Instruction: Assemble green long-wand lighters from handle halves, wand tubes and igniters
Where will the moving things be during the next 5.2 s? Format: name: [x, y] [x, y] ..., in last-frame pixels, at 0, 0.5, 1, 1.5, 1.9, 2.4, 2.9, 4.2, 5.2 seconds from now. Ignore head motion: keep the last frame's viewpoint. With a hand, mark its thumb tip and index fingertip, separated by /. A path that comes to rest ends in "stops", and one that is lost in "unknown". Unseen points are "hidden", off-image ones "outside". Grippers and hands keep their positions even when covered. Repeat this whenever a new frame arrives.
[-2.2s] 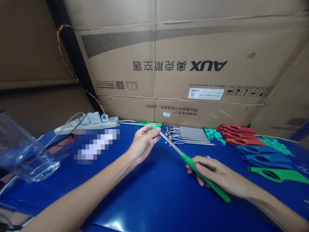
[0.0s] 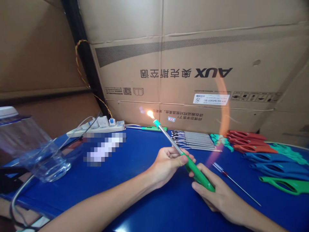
left hand: [192, 158]/[189, 155] [191, 158]/[188, 154] [190, 159]/[190, 150] [157, 126]/[164, 121] [160, 124]/[163, 124] [160, 124]/[160, 126] [160, 125]/[159, 127] [161, 126]/[164, 125] [158, 123]/[160, 124]

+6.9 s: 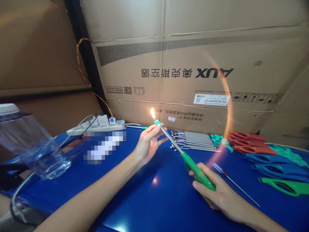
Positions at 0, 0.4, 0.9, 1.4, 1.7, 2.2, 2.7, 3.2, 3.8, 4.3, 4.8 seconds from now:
green long-wand lighter: [190, 162] [190, 163] [191, 162] [203, 173] [207, 171] [219, 184] hidden hidden [209, 185] [203, 179] [203, 183]
small teal plastic collar: [158, 124] [158, 123] [157, 123] [167, 130] [170, 133] [178, 149] [176, 148] [193, 168] [193, 167] [194, 170] [191, 165]
left hand: [161, 125]/[163, 126] [160, 125]/[165, 125] [161, 125]/[162, 125] [171, 133]/[174, 133] [175, 136]/[178, 135] [187, 158]/[194, 148] [184, 161]/[197, 153] [199, 178]/[208, 169] [200, 179]/[201, 174] [197, 176]/[197, 162] [200, 170]/[198, 169]
right hand: [192, 178]/[189, 176] [192, 178]/[188, 175] [195, 173]/[190, 167] [194, 170]/[196, 180] [200, 171]/[198, 178] [213, 185]/[205, 186] unknown

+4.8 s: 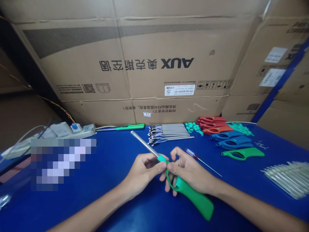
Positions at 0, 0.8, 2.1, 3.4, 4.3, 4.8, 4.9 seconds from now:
green long-wand lighter: [174, 175] [167, 165] [168, 168] [163, 157] [169, 165] [167, 167] [167, 168]
small teal plastic collar: [162, 160] [155, 151] [156, 150] [153, 148] [158, 151] [155, 154] [156, 155]
left hand: [169, 164]/[170, 162] [157, 149]/[159, 147] [162, 151]/[163, 152] [156, 145]/[160, 146] [159, 153]/[164, 144] [162, 158]/[165, 153] [162, 159]/[165, 155]
right hand: [167, 165]/[172, 161] [168, 160]/[171, 176] [167, 160]/[169, 175] [167, 165]/[165, 169] [171, 160]/[173, 176] [167, 164]/[171, 179] [168, 164]/[170, 177]

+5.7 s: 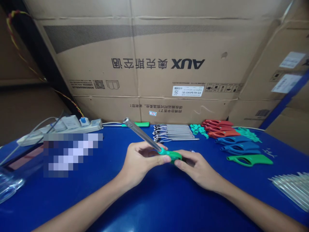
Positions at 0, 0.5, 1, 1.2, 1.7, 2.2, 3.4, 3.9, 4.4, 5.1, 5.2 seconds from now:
green long-wand lighter: [170, 155] [170, 156] [167, 155] [166, 152] [165, 148] [165, 150] [156, 162] [157, 166] [157, 166] [149, 168] [148, 167]
small teal plastic collar: [163, 153] [163, 153] [158, 145] [157, 143] [156, 144] [158, 149] hidden hidden hidden hidden hidden
left hand: [172, 159]/[166, 152] [173, 160]/[165, 153] [164, 146]/[162, 140] [162, 144]/[161, 140] [166, 159]/[164, 159] [158, 151]/[159, 154] [161, 157]/[158, 160] [159, 159]/[157, 158] [173, 178]/[176, 166] [168, 173]/[167, 172] [167, 172]/[167, 172]
right hand: [173, 161]/[167, 159] [172, 161]/[168, 165] [172, 168]/[168, 153] [174, 166]/[168, 156] [179, 157]/[175, 153] [183, 156]/[178, 148] [289, 145]/[294, 150] unknown

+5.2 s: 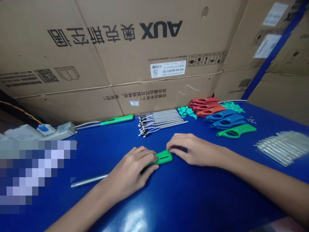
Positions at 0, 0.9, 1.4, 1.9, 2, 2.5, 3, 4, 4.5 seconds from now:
left hand: [158, 166]/[158, 165] [157, 166]/[159, 163] [158, 167]/[159, 165] [157, 166]/[159, 164] [157, 166]/[159, 165] [157, 166]/[158, 165] [161, 169]/[163, 168] stops
right hand: [172, 150]/[168, 152] [174, 154]/[165, 157] [173, 153]/[166, 156] [175, 154]/[165, 156] [174, 154]/[165, 156] [170, 153]/[168, 155] [172, 154]/[176, 157] [174, 155]/[177, 158] [176, 138]/[186, 143]

